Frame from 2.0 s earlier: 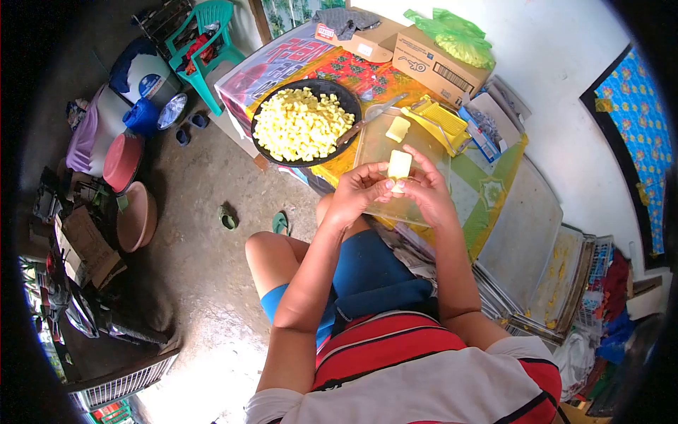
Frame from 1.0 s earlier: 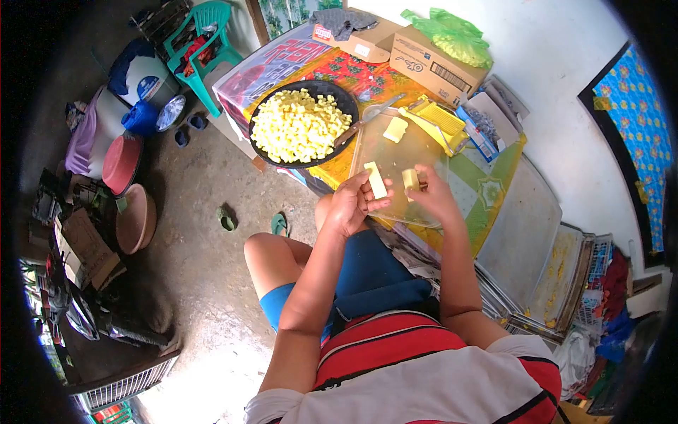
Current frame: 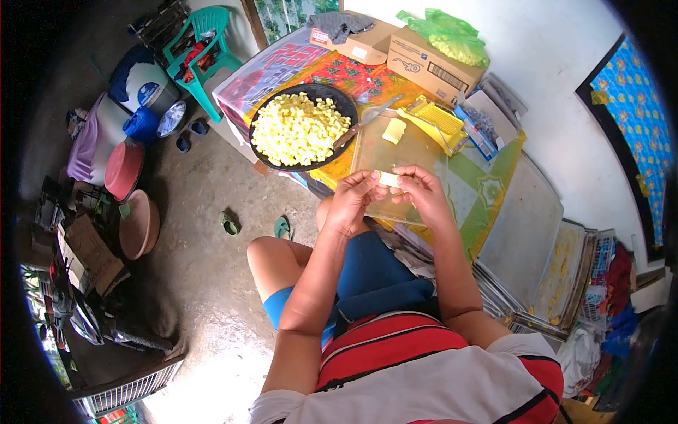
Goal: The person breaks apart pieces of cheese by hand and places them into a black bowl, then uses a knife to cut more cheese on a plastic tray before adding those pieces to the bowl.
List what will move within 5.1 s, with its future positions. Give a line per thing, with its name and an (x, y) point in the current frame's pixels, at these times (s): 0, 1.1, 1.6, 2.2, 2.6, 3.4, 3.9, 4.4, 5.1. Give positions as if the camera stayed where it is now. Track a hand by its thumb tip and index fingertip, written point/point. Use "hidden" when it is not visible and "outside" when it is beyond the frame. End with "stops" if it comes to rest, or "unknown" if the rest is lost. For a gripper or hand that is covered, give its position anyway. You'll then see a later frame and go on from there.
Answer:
pale yellow cheese strip: (389, 179) (400, 178) (399, 174) (397, 175) (395, 175) (398, 168) (390, 159) (390, 166) (398, 162)
left hand: (374, 174)/(380, 177) (381, 176)/(386, 176) (373, 171)/(383, 173) (380, 173)/(387, 176) (376, 173)/(383, 175) (317, 114)/(315, 100) (380, 150)/(377, 147) (366, 153)/(370, 156) (354, 129)/(350, 125)
right hand: (400, 178)/(394, 172) (395, 183)/(400, 173) (402, 178)/(403, 170) (398, 180)/(396, 170) (398, 178)/(396, 168) (401, 173)/(398, 160) (395, 165)/(396, 155) (395, 169)/(394, 160) (402, 168)/(403, 157)

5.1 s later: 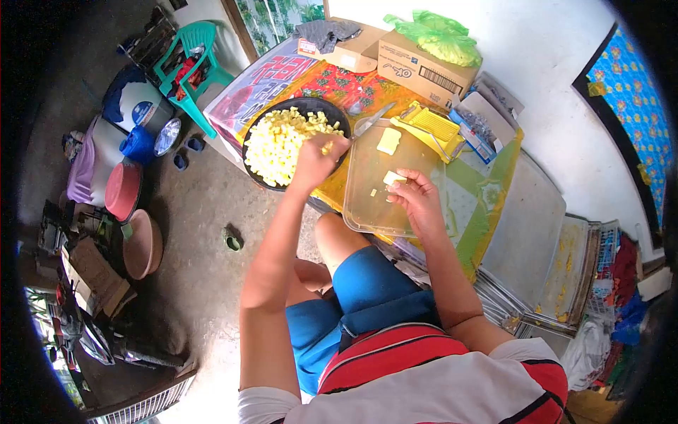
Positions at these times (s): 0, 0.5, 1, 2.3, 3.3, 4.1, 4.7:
pale yellow cheese strip: (393, 178) (383, 187) (388, 181) (388, 181) (378, 189) (391, 182) (385, 186)
left hand: (346, 146)/(341, 142) (370, 187)/(375, 187) (320, 143)/(318, 144) (333, 158)/(328, 152) (372, 194)/(375, 190) (303, 129)/(300, 123) (358, 188)/(359, 184)
right hand: (397, 184)/(398, 173) (387, 191)/(388, 179) (391, 186)/(391, 173) (392, 187)/(392, 174) (384, 194)/(385, 180) (393, 189)/(392, 173) (391, 190)/(388, 175)

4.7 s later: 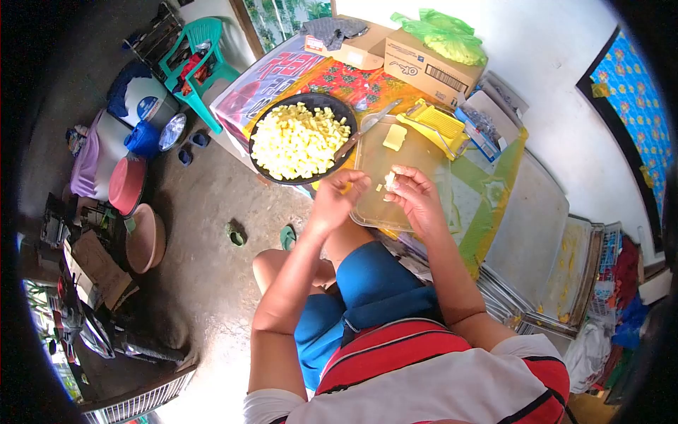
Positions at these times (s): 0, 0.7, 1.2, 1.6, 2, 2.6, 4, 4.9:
pale yellow cheese strip: (391, 179) (381, 189) (381, 190) (383, 194) (382, 195) hidden hidden hidden
left hand: (364, 181)/(365, 177) (379, 199)/(380, 194) (381, 202)/(381, 201) (380, 203)/(381, 203) (377, 203)/(378, 201) (358, 203)/(359, 204) (380, 192)/(374, 191) (387, 200)/(389, 198)
right hand: (397, 183)/(395, 169) (385, 199)/(383, 181) (384, 205)/(380, 186) (387, 205)/(380, 188) (387, 203)/(380, 187) (353, 150)/(352, 141) (413, 196)/(412, 185) (396, 197)/(389, 187)

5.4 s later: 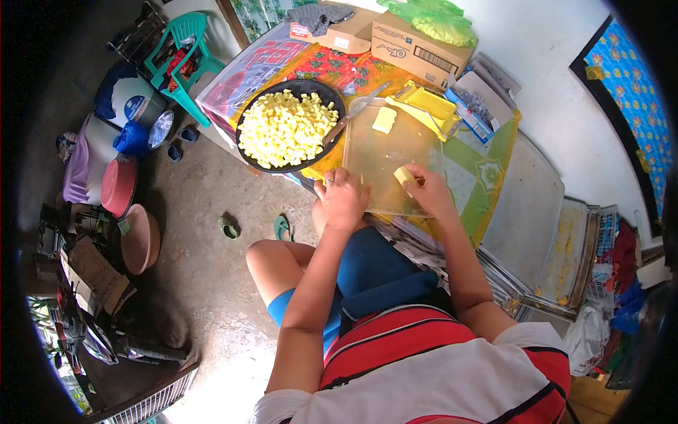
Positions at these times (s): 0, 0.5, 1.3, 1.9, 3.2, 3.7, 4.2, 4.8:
pale yellow cheese block: (405, 177) (389, 168) (388, 183) (396, 175) hidden hidden hidden hidden
pale yellow cheese strip: hidden hidden hidden (379, 179) (386, 178) stops
left hand: (366, 189)/(355, 181) (387, 182)/(385, 164) (380, 177)/(384, 174) (372, 175)/(380, 172) (368, 174)/(376, 176) (363, 170)/(373, 170) (374, 174)/(380, 182) (367, 168)/(377, 174)
right hand: (404, 185)/(408, 168) (396, 176)/(394, 155) (393, 185)/(389, 160) (401, 176)/(397, 155) (394, 183)/(390, 169) (399, 181)/(394, 168) stops

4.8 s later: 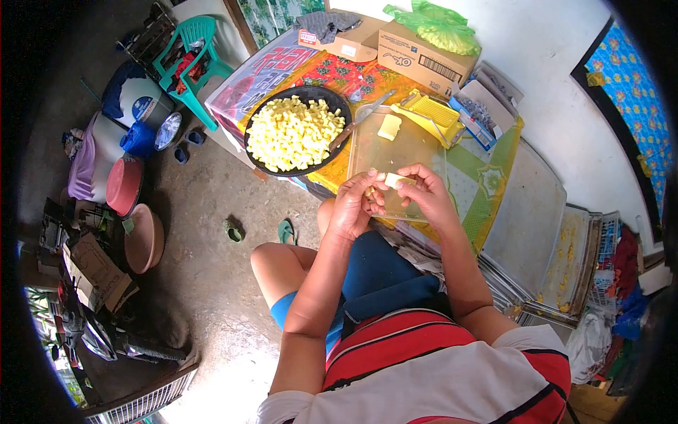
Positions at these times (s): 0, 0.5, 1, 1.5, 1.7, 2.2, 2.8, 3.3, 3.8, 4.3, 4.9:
left hand: (372, 172)/(382, 178) (380, 180)/(386, 186) (367, 173)/(377, 178) (383, 183)/(386, 187) (379, 184)/(386, 184) (378, 180)/(384, 181) (378, 183)/(386, 187) (366, 175)/(374, 176) (385, 184)/(388, 184) (365, 177)/(375, 178) (382, 183)/(385, 186)

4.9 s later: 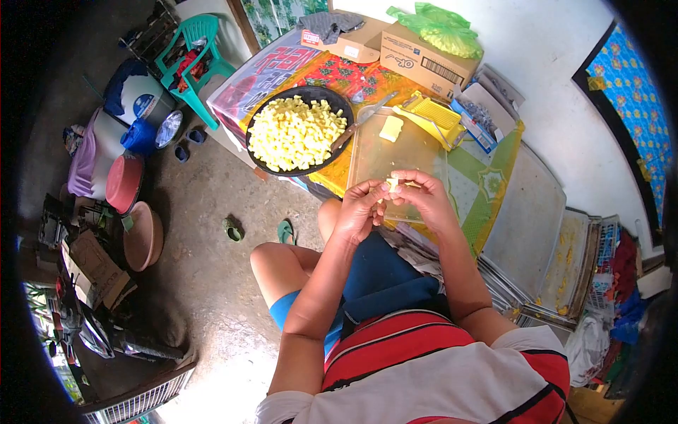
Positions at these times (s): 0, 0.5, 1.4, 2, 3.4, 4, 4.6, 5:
pale yellow cheese block: hidden hidden hidden (418, 182) (404, 188) (395, 181) stops
left hand: (384, 184)/(387, 187) (374, 186)/(383, 185) (379, 181)/(380, 186) (316, 106)/(308, 103) (387, 198)/(388, 193) (385, 195)/(384, 182) (386, 194)/(390, 187) (390, 191)/(395, 189)
right hand: (398, 189)/(394, 175) (402, 186)/(396, 170) (394, 185)/(394, 178) (419, 183)/(423, 171) (406, 199)/(409, 179) (403, 185)/(399, 174) (394, 196)/(390, 178) (398, 196)/(394, 180)

